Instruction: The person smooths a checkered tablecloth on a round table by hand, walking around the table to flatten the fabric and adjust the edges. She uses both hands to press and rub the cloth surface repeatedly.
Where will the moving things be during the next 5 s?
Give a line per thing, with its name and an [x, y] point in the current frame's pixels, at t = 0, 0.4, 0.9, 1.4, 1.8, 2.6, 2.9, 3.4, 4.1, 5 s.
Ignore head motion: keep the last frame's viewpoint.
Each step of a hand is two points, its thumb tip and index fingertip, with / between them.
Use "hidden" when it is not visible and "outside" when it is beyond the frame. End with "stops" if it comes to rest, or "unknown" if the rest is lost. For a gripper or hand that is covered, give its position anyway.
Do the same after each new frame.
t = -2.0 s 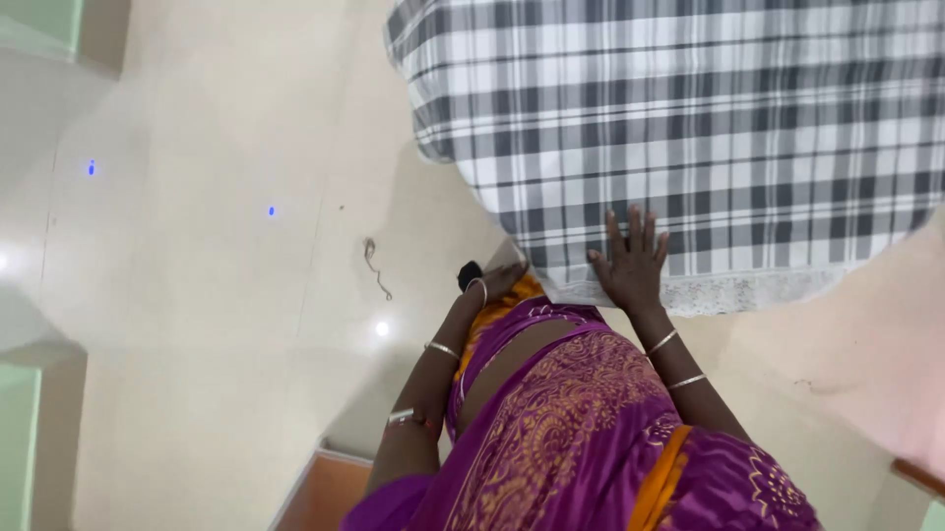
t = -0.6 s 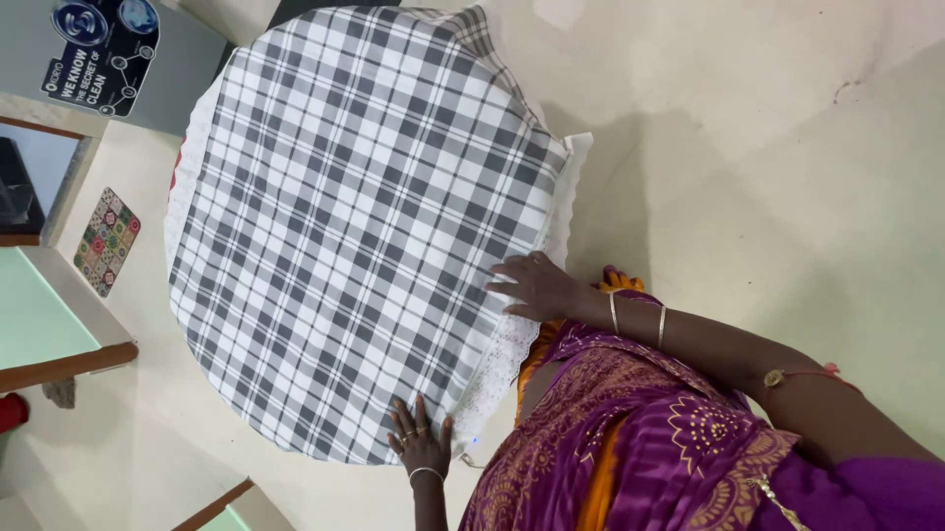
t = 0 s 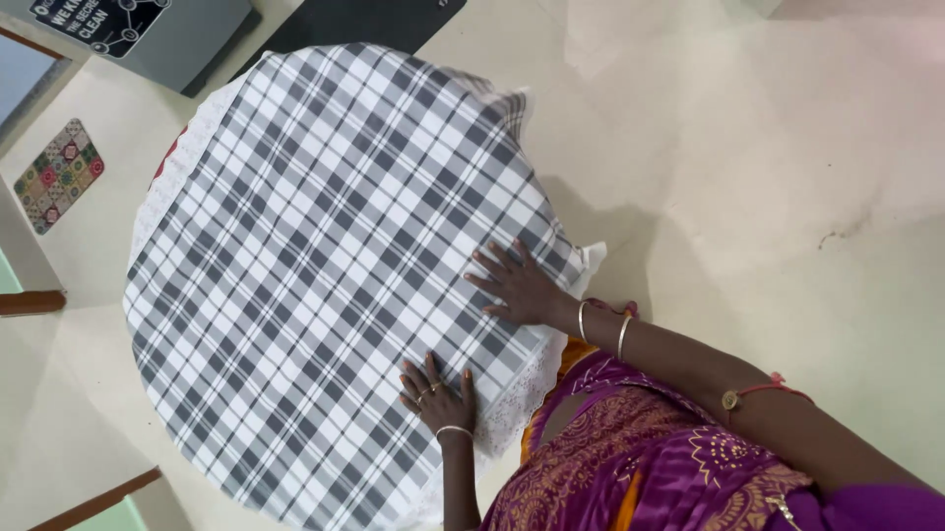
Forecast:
grey and white checkered tablecloth: [343, 280] [330, 279] [329, 283] [331, 272] [333, 247] [336, 249] [333, 252] [331, 265] [340, 265] [331, 245]
left hand: [466, 373]/[425, 356] [468, 376]/[427, 359] [464, 371]/[423, 361] [490, 278]/[445, 281] [486, 284]/[449, 284] [481, 286]/[444, 288] [474, 284]/[435, 282] [475, 286]/[446, 300] [473, 268]/[453, 310] [414, 236]/[415, 283]
right hand: [483, 312]/[467, 274] [494, 312]/[472, 278] [492, 260]/[472, 224] [473, 239]/[443, 212] [461, 197]/[432, 170] [452, 168]/[423, 148] [452, 166]/[423, 147] [422, 147]/[397, 135] [344, 144]/[312, 135] [293, 174]/[263, 180]

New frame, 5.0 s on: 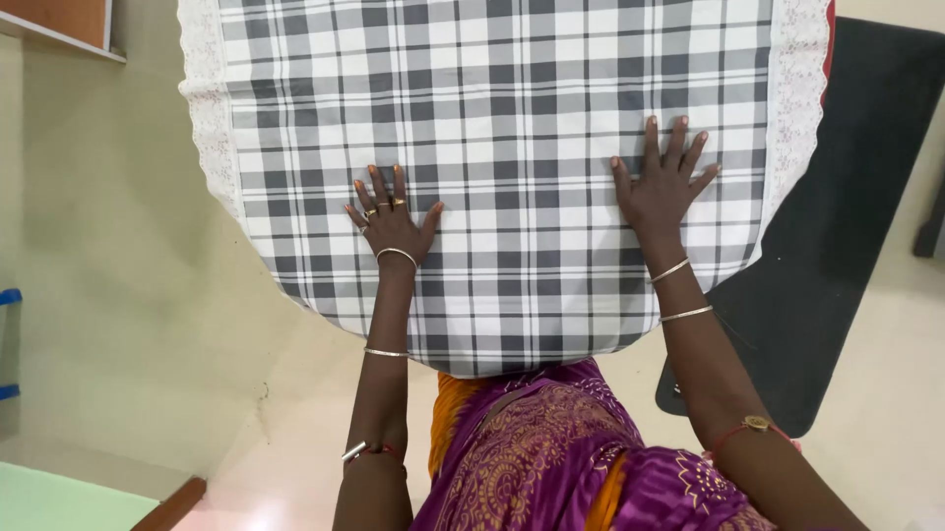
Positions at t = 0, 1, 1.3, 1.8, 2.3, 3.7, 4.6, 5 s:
grey and white checkered tablecloth: [505, 125] [506, 108] [494, 123] [477, 175] [468, 174] [399, 187] [335, 150] [327, 117]
left hand: [439, 207]/[394, 167] [400, 215]/[358, 184] [395, 215]/[352, 185] [413, 255]/[368, 222] [416, 258]/[374, 222] [331, 322]/[308, 289] [276, 240]/[262, 197] [259, 205]/[246, 152]
right hand: [611, 161]/[648, 121] [564, 196]/[585, 156] [547, 202]/[561, 163] [476, 264]/[485, 225] [473, 272]/[480, 234] [306, 287]/[304, 246] [290, 275]/[285, 238] [296, 273]/[296, 240]

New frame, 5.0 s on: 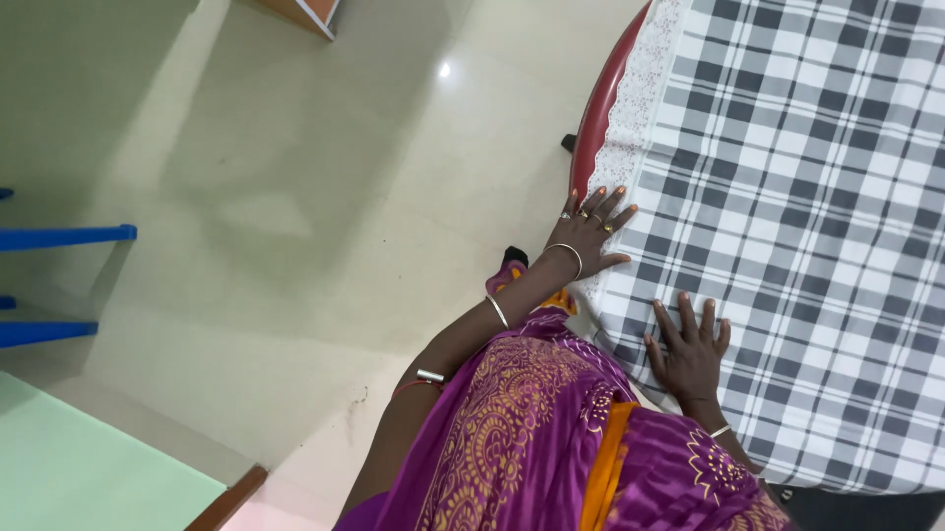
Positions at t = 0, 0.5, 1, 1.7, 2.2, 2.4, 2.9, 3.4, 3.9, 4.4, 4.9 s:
grey and white checkered tablecloth: [812, 221] [823, 210] [845, 199] [821, 83] [783, 97] [795, 73] [817, 56] [817, 86] [825, 73] outside outside
left hand: [628, 258]/[635, 205] [617, 240]/[633, 201] [605, 186]/[633, 137] [587, 97]/[624, 55] [606, 67]/[657, 38] [617, 44]/[663, 13] outside [641, 14]/[638, 21] outside outside outside
right hand: [646, 337]/[656, 304] [652, 327]/[664, 296] [628, 139]/[650, 108] [610, 87]/[645, 59] [604, 79]/[645, 52] [606, 81]/[647, 53] [607, 91]/[643, 77] [599, 92]/[639, 87] [708, 2]/outside outside outside

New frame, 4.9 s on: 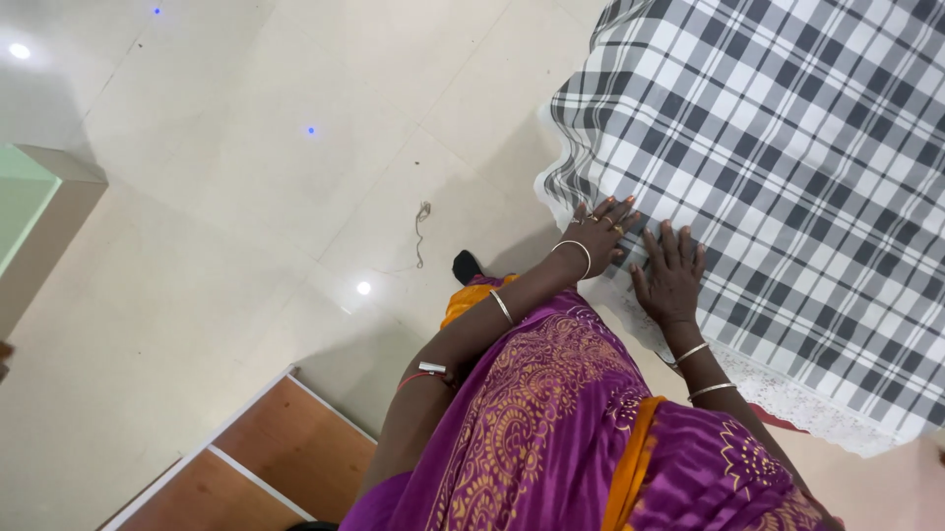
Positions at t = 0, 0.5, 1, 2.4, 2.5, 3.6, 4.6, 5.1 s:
grey and white checkered tablecloth: [783, 177] [775, 175] [782, 150] [851, 145] [842, 142] [828, 157] [832, 178] [830, 167]
left hand: [616, 250]/[635, 211] [629, 194]/[633, 138] [633, 98]/[603, 86] [697, 56]/outside [692, 72]/[737, 23] [685, 145]/[733, 139] [689, 156]/[732, 151] outside
right hand: [631, 264]/[646, 229] [636, 266]/[647, 234] [638, 258]/[646, 229] [691, 141]/[731, 148] [684, 112]/[723, 116] [683, 154]/[721, 159] [686, 161]/[726, 159] [728, 267]/[749, 294]

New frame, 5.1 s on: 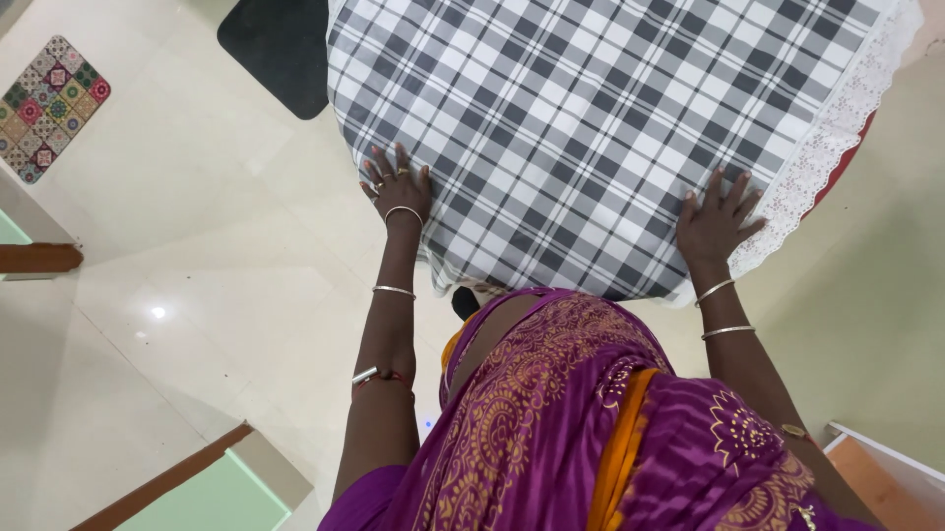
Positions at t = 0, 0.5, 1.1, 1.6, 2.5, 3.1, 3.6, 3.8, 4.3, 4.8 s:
grey and white checkered tablecloth: [598, 103] [585, 111] [556, 123] [538, 114] [505, 88] [512, 70] [519, 72] [513, 56] [470, 11] outside
left hand: [433, 169]/[404, 142] [497, 216]/[488, 178] [421, 195]/[404, 157] [422, 193]/[405, 153] [366, 75]/[351, 38] [433, 95]/[447, 59] [386, 14]/outside outside [380, 5]/outside outside
right hand: [685, 194]/[715, 168] [512, 245]/[512, 207] [610, 198]/[639, 175] [604, 193]/[635, 171] [553, 156]/[584, 141] [435, 94]/[450, 65] [559, 139]/[593, 136] [553, 140]/[591, 148] [391, 29]/[415, 10] [391, 22]/[413, 5]

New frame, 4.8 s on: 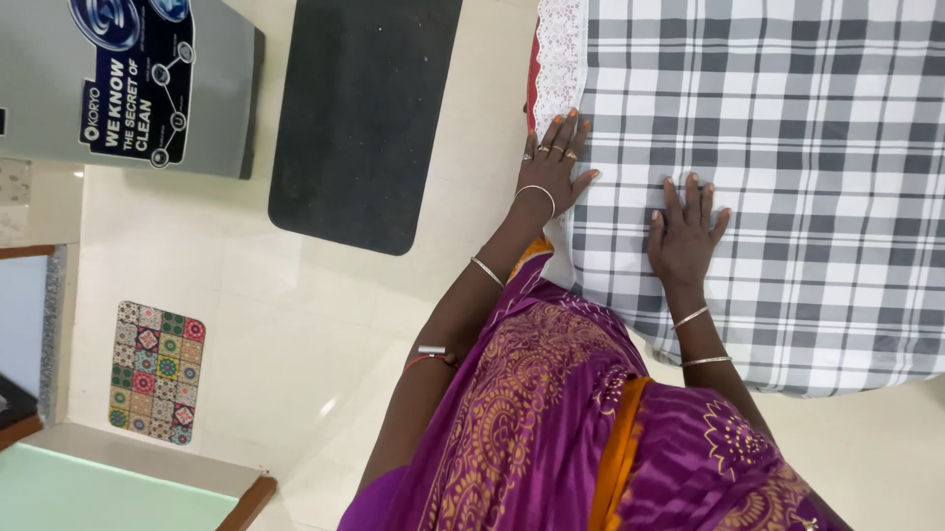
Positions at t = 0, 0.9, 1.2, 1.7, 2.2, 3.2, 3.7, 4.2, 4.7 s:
grey and white checkered tablecloth: [760, 162] [743, 108] [757, 96] [769, 92] [772, 41] outside outside outside outside
left hand: [594, 172]/[585, 121] [627, 150]/[658, 106] [612, 73]/[633, 23] [579, 20]/outside outside outside outside outside outside
right hand: [657, 213]/[668, 183] [657, 207]/[667, 179] [662, 205]/[670, 176] [699, 190]/[734, 176] outside outside outside outside outside

